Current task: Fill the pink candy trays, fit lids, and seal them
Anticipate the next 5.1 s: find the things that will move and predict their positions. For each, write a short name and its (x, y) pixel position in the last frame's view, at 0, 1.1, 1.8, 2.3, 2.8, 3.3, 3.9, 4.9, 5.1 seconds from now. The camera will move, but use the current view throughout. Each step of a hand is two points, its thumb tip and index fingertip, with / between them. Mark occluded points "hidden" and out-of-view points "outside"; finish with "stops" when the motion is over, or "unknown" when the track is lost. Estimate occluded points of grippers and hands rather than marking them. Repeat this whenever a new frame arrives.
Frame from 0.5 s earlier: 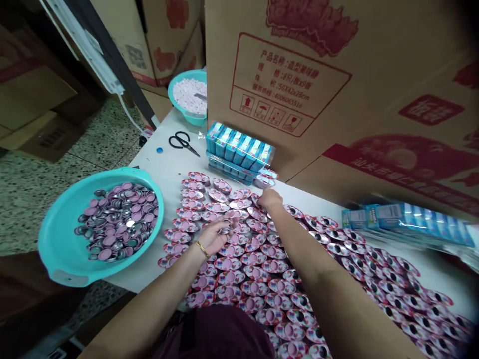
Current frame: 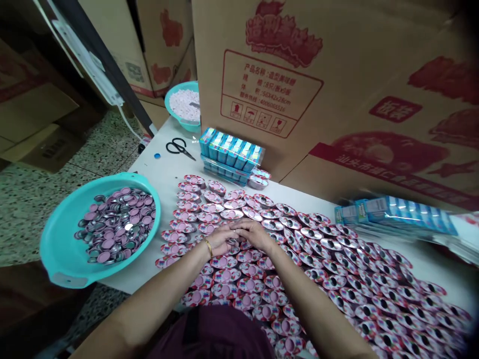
handful of pink and silver lids: (233, 239) (235, 228) (234, 219) (244, 237) (243, 233) (237, 244) (251, 252) (240, 243) (247, 250)
left hand: (239, 237)/(244, 224) (243, 225)/(246, 215) (240, 216)/(243, 208) (251, 235)/(256, 220) (250, 225)/(250, 219) (245, 229)/(245, 231) (262, 238)/(262, 236) (242, 222)/(250, 231) (248, 226)/(258, 237)
right hand: (236, 231)/(231, 232) (267, 199)/(264, 200) (265, 198)/(266, 195) (249, 227)/(245, 228) (273, 212)/(276, 204) (271, 212)/(273, 205) (252, 254)/(252, 254) (266, 225)/(265, 219) (248, 244)/(244, 245)

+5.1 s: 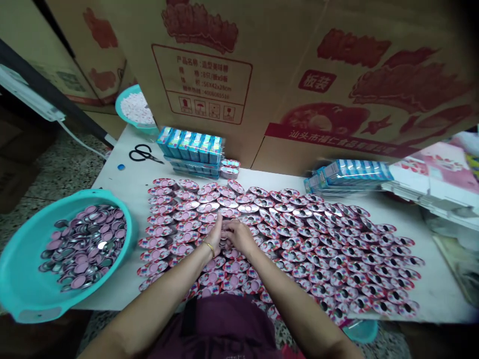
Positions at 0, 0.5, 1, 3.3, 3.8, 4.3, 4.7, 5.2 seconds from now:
handful of pink and silver lids: (224, 237) (218, 240) (225, 249) hidden hidden hidden hidden hidden
handful of pink and silver lids: hidden hidden hidden hidden hidden (60, 273) (65, 271) (207, 272)
left hand: (220, 214)/(234, 223) (213, 215)/(226, 221) (226, 224)/(236, 233) unknown
right hand: (223, 232)/(221, 233) (252, 218)/(255, 209) (223, 252)/(222, 250) unknown

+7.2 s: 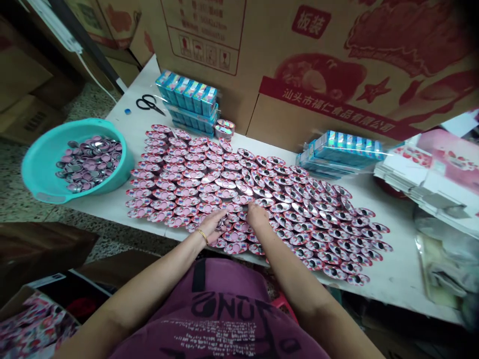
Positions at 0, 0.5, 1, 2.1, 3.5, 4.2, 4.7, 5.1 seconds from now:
handful of pink and silver lids: (221, 226) (220, 231) (229, 231) (227, 219) (229, 218) (237, 210) (228, 206) (228, 203)
left hand: (227, 211)/(228, 213) (230, 217)/(231, 220) (237, 217)/(239, 220) (233, 205)/(237, 210) (240, 204)/(243, 209) (247, 202)/(246, 203) (236, 198)/(236, 194) (235, 198)/(233, 190)
right hand: (249, 212)/(250, 205) (246, 218)/(246, 211) (266, 213)/(268, 212) (243, 203)/(240, 206) (254, 200)/(251, 199) (256, 201)/(252, 198) (264, 191)/(267, 185) (232, 198)/(233, 200)

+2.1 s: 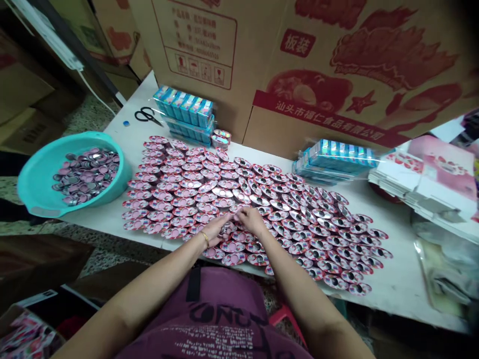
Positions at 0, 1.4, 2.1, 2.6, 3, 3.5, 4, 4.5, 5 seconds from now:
handful of pink and silver lids: (225, 229) (226, 228) (234, 220) (225, 216) (225, 212) (216, 209) (211, 199) (202, 206) (212, 208)
left hand: (230, 215)/(234, 220) (237, 214)/(241, 219) (244, 212)/(243, 213) (233, 208)/(233, 203) (232, 208)/(230, 199) (220, 200)/(223, 198) (211, 190)/(217, 190) (199, 195)/(208, 198) (217, 197)/(220, 198)
right hand: (240, 213)/(238, 216) (251, 209)/(248, 209) (254, 210)/(250, 207) (261, 200)/(264, 193) (230, 208)/(230, 210) (237, 193)/(237, 192) (245, 185)/(247, 180) (240, 184)/(243, 180) (220, 202)/(216, 199)

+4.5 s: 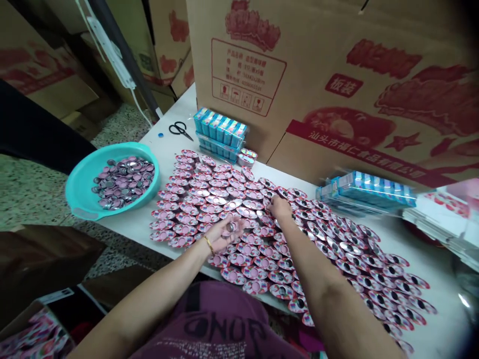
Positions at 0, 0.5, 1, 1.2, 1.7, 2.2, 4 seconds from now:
handful of pink and silver lids: (231, 227) (240, 229) (252, 225) (253, 221) (250, 217) (243, 219) hidden
left hand: (230, 216)/(238, 219) (245, 218)/(248, 220) (257, 220)/(260, 215) (257, 214)/(259, 211) (255, 210)/(257, 210) (249, 210)/(253, 212) (124, 182)/(120, 181)
right hand: (266, 207)/(269, 202) (250, 225)/(246, 222) (261, 225)/(261, 222) (280, 218)/(277, 218) (294, 216)/(298, 210) (281, 209)/(278, 208) unknown

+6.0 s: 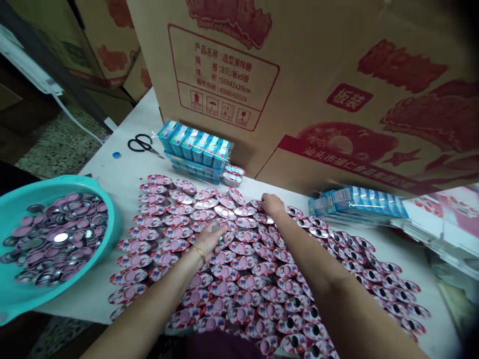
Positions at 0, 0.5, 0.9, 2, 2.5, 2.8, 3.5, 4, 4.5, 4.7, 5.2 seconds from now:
handful of pink and silver lids: (219, 239) (240, 248) (240, 245) (251, 254) (258, 253) (270, 265) (276, 272) (283, 275) (270, 266) (264, 269) (261, 264)
left hand: (230, 226)/(225, 224) (250, 233)/(244, 233) (246, 230)/(245, 232) (257, 240)/(255, 241) (263, 242)/(265, 238) (276, 253)/(274, 249) (284, 258)/(280, 254) (289, 257)/(289, 260) (278, 252)/(276, 249) (272, 253)/(269, 248) (269, 253)/(269, 244)
right hand: (260, 205)/(262, 203) (275, 220)/(272, 220) (284, 213)/(286, 208) (291, 226)/(293, 219) (277, 232)/(275, 228) (279, 261)/(274, 253) (307, 235)/(309, 229) (284, 258)/(280, 259) (312, 230)/(309, 229) (309, 223)/(310, 219) (294, 229)/(291, 220)

